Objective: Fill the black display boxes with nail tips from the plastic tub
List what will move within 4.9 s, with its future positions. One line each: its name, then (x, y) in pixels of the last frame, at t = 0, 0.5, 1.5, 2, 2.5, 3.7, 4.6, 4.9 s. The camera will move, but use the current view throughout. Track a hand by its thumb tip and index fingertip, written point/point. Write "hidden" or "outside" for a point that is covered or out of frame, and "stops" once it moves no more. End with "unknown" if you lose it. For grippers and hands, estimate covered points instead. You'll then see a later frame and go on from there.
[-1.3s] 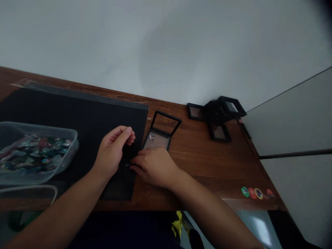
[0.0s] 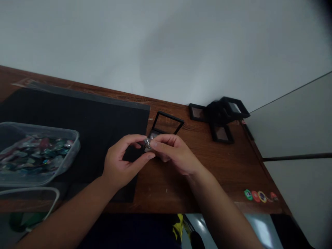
silver patterned nail tip: (147, 143) (147, 141) (149, 142) (141, 157) (143, 145) (146, 138) (146, 164) (146, 164)
left hand: (149, 153)/(145, 138) (148, 146)/(149, 137) (145, 143)/(148, 134) (142, 160)/(140, 150) (139, 146)/(139, 145) (145, 143)/(144, 144) (144, 141)/(144, 141) (144, 143)/(145, 144)
right hand: (149, 142)/(149, 150) (148, 141)/(149, 146) (152, 139)/(151, 142) (164, 130)/(161, 132) (163, 129)/(165, 130) (143, 147)/(144, 134) (148, 147)/(145, 136) (150, 167)/(146, 163)

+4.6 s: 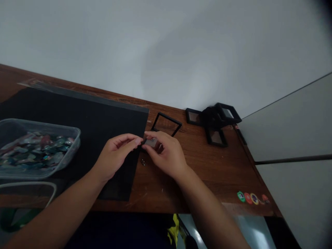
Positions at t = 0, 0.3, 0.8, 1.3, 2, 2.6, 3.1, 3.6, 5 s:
silver patterned nail tip: (143, 163) (143, 163) (145, 163) (153, 152) (162, 140) (167, 135) (167, 135) (167, 135) hidden
left hand: (142, 140)/(143, 141) (142, 143)/(143, 144) (142, 143)/(143, 146) (141, 144)/(143, 144) (144, 148)/(145, 147) (145, 151)/(146, 149) stops
right hand: (145, 146)/(143, 136) (147, 167)/(143, 163) (148, 164)/(144, 164) (157, 151)/(156, 153) (162, 136)/(160, 132) (169, 138)/(168, 130) (167, 142)/(168, 132) (167, 138)/(168, 134) (158, 135)/(161, 129)

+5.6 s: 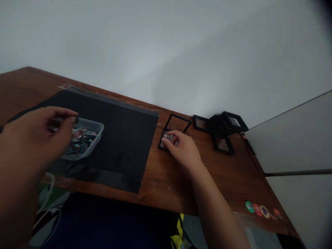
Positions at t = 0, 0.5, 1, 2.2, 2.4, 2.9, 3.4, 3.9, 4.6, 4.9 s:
green nail tip: hidden (110, 127) (149, 145) (151, 149) (152, 149) (152, 148) (154, 148) (154, 147) (156, 158) (155, 155)
right hand: (164, 139)/(166, 135) (162, 141)/(163, 136) (154, 150)/(155, 142) (152, 154)/(148, 144) (153, 153)/(148, 145) (154, 152)/(148, 147) (155, 150)/(150, 145) (153, 152)/(150, 144) (168, 138)/(167, 134) (183, 128)/(176, 131)

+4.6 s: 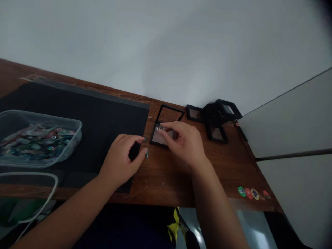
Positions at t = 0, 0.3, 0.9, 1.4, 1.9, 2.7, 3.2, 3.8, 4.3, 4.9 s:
green nail tip: (147, 154) (147, 151) (145, 149) (144, 147) (140, 150) (164, 129) (169, 133) (167, 132) hidden hidden
left hand: (144, 148)/(143, 140) (147, 152)/(148, 148) (144, 146)/(144, 144) (144, 145)/(144, 144) (143, 146)/(139, 142) (141, 144)/(133, 131) (144, 149)/(147, 142) (143, 149)/(144, 143) (142, 148)/(146, 147) (140, 145)/(144, 144)
right hand: (159, 132)/(158, 127) (174, 119)/(167, 123) (143, 155)/(136, 145) (143, 153)/(137, 136) (140, 154)/(138, 146) (163, 135)/(162, 127) (168, 136)/(168, 131) (168, 137)/(169, 130) (159, 142)/(158, 134) (147, 145)/(147, 141)

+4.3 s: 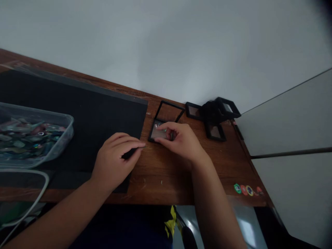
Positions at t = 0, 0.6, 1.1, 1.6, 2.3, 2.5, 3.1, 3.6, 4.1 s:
green nail tip: hidden (143, 140) (143, 143) (141, 147) (142, 147) (142, 148) (145, 149) (145, 149) (148, 147)
left hand: (141, 146)/(145, 145) (139, 144)/(143, 142) (138, 142)/(139, 144) (140, 142)/(141, 145) (140, 143)/(140, 137) (140, 144)/(139, 137) (144, 145)/(143, 138) (145, 147)/(144, 141) (145, 146)/(144, 143)
right hand: (158, 140)/(157, 131) (146, 143)/(146, 139) (142, 146)/(142, 144) (139, 151)/(144, 148) (141, 151)/(140, 145) (139, 155)/(140, 146) (140, 159)/(144, 147) (140, 159)/(145, 149) (143, 154)/(148, 145)

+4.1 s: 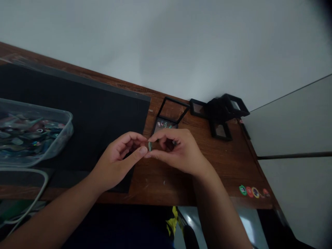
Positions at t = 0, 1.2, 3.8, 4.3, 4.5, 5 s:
green nail tip: (150, 147) (174, 129) (173, 129) hidden hidden hidden
left hand: (147, 146)/(146, 142) (149, 155)/(149, 155) unknown
right hand: (145, 155)/(151, 144) (171, 134)/(177, 130) (172, 123)/(174, 128) (169, 133)/(170, 124) (166, 143)/(166, 130) (168, 140)/(166, 134)

